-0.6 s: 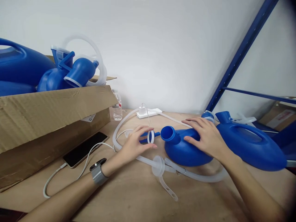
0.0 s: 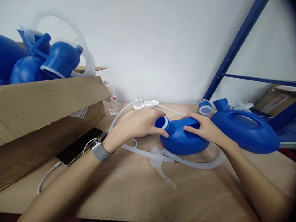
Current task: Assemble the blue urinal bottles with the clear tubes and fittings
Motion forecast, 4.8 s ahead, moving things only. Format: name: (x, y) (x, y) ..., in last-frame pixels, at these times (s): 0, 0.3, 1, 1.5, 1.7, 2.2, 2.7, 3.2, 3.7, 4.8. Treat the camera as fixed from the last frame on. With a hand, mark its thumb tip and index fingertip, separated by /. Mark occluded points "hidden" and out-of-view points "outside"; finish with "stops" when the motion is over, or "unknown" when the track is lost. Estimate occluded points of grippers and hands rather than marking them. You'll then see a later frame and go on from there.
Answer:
left hand: (170, 136)/(163, 121) (158, 131)/(158, 126) (159, 132)/(162, 122) (160, 130)/(159, 123) (159, 129)/(155, 126) (159, 128)/(156, 125) (158, 127)/(156, 125) (151, 125)/(159, 122) (155, 126)/(156, 126) (166, 133)/(164, 121)

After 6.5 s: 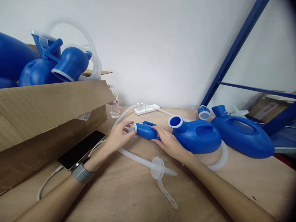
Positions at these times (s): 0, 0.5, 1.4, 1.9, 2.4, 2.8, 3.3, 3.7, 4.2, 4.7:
white plastic ring: (135, 128) (134, 124) (141, 130) (142, 133) (147, 135) (141, 135) (140, 139) (139, 138) (139, 134) (140, 131)
blue funnel attachment with handle: (147, 132) (148, 128) (155, 132) (156, 134) (158, 136) (154, 135) (152, 138) (152, 138) (153, 135) (155, 132)
small clear lid: (130, 132) (130, 132) (130, 132) (130, 132) (130, 132) (130, 132) (132, 132) (132, 134) (131, 131) (138, 132)
left hand: (136, 130)/(134, 123) (137, 125)/(136, 119) (143, 136)/(142, 122) (143, 140)/(143, 125) (147, 143)/(152, 127) (133, 131)/(134, 124) (134, 138)/(134, 134) (135, 136)/(133, 134) (138, 127)/(136, 124) (140, 126)/(141, 120)
right hand: (153, 138)/(149, 127) (157, 135)/(155, 120) (159, 132)/(157, 123) (158, 133)/(157, 125) (160, 127)/(155, 128) (157, 133)/(156, 127) (154, 147)/(151, 130) (157, 144)/(151, 131) (158, 141)/(153, 130) (159, 138)/(155, 129)

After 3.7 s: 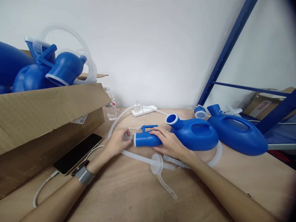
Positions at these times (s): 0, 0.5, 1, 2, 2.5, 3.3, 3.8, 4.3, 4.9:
white plastic ring: (135, 140) (134, 136) (136, 133) hidden hidden hidden hidden hidden hidden
blue funnel attachment with handle: (148, 139) (148, 136) (150, 134) (151, 136) (153, 136) (149, 141) (147, 143) (147, 144) (146, 146)
small clear lid: (129, 136) (128, 133) (135, 133) (137, 135) (141, 137) (137, 143) (135, 146) (135, 149) (137, 151)
left hand: (132, 138)/(130, 136) (134, 129)/(133, 126) (136, 127)/(138, 122) (140, 128)/(140, 125) (143, 144)/(144, 128) (140, 133)/(141, 126) (140, 132)/(133, 139) (140, 132)/(135, 140) (142, 135)/(139, 143)
right hand: (153, 145)/(147, 133) (154, 142)/(149, 131) (155, 139)/(151, 130) (150, 146)/(147, 129) (152, 147)/(148, 130) (150, 150)/(145, 135) (148, 153)/(144, 136) (148, 155)/(145, 139) (149, 152)/(140, 140)

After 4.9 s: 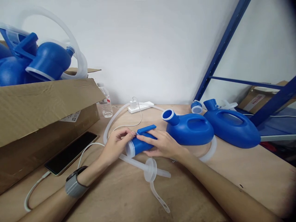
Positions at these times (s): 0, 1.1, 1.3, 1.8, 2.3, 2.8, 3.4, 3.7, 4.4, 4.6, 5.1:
blue funnel attachment with handle: (142, 142) (142, 145) (143, 145) (142, 147) (144, 146) (146, 148) (145, 148) (145, 149) (147, 146) (145, 140) (135, 130)
small clear lid: (130, 149) (130, 151) (130, 151) (130, 153) (135, 155) (139, 157) (139, 157) (139, 157) (139, 151) (137, 145) (126, 134)
left hand: (136, 132)/(134, 140) (138, 134)/(137, 136) (137, 136)/(138, 136) (136, 137)/(140, 137) (138, 139)/(141, 139) (139, 141)/(142, 141) (139, 140)/(142, 141) (138, 140)/(142, 139) (143, 142)/(143, 132) (144, 146)/(142, 127) (129, 127)/(124, 122)
right hand: (145, 148)/(136, 137) (144, 153)/(136, 138) (144, 153)/(137, 138) (143, 157)/(136, 142) (142, 146)/(140, 134) (143, 141)/(137, 135) (143, 140)/(137, 136) (143, 140)/(137, 136) (143, 137)/(137, 132) (143, 134)/(138, 127) (153, 142)/(145, 132)

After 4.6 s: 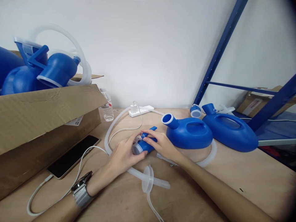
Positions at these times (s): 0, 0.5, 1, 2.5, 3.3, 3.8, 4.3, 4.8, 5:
blue urinal bottle: (190, 133) (190, 133) (190, 133) (185, 134) (179, 137) stops
blue funnel attachment with handle: (146, 144) (136, 133) (134, 131) (132, 130) (130, 127) stops
small clear lid: (137, 149) (127, 137) (126, 138) (125, 136) stops
long clear tube: (115, 121) (115, 121) (115, 121) (115, 121) (115, 121) (108, 121) (99, 121) (114, 119) (114, 119)
clear tube cap with strap: (148, 179) (148, 179) (148, 179) (148, 179) (148, 179) (150, 147) (152, 121) (162, 126) (161, 126)
left hand: (145, 149)/(143, 131) (130, 130)/(125, 126) (128, 129)/(124, 126) (129, 138)/(126, 125) (141, 157)/(136, 158) unknown
right hand: (144, 138)/(139, 130) (153, 145)/(146, 136) (160, 155)/(151, 145) (187, 121)/(185, 118) (184, 123)/(180, 119) stops

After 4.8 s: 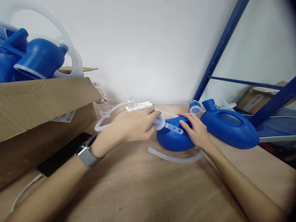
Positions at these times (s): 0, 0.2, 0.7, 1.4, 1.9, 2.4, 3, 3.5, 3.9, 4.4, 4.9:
blue urinal bottle: (177, 134) (176, 135) (175, 136) (176, 143) (180, 145) (180, 146) (180, 146) (179, 136) (175, 126) stops
blue funnel attachment with handle: (123, 124) (123, 124) (123, 124) (123, 124) (123, 124) (123, 124) (123, 124) (123, 124) (126, 126) (125, 131) (125, 131)
small clear lid: (119, 132) (119, 132) (119, 132) (119, 132) (119, 132) (119, 132) (119, 132) (119, 132) (118, 132) (118, 132) (112, 130)
long clear tube: (107, 115) (108, 115) (115, 118) (109, 118) (109, 118) (109, 118) (109, 118) (109, 118) (109, 118) (114, 113) (120, 112)
clear tube cap with strap: (159, 123) (158, 123) (158, 122) (163, 128) hidden hidden (157, 124) (149, 110) stops
left hand: (152, 125)/(158, 117) (153, 129)/(159, 115) (163, 131)/(152, 122) (165, 128)/(171, 122) (161, 125)/(156, 128) (160, 123)/(154, 129) (161, 123)/(158, 123) (151, 156)/(145, 153) (128, 137)/(123, 125) (122, 135)/(124, 125) (118, 129)/(121, 124)
right hand: (180, 120)/(177, 115) (180, 120)/(177, 116) (179, 120)/(177, 116) (174, 122)/(174, 125) (162, 128)/(170, 132) (162, 128)/(175, 136) (161, 126)/(179, 134) (164, 116)/(171, 122) (157, 148)/(160, 146) (152, 138)/(151, 139) (158, 136)/(154, 133)

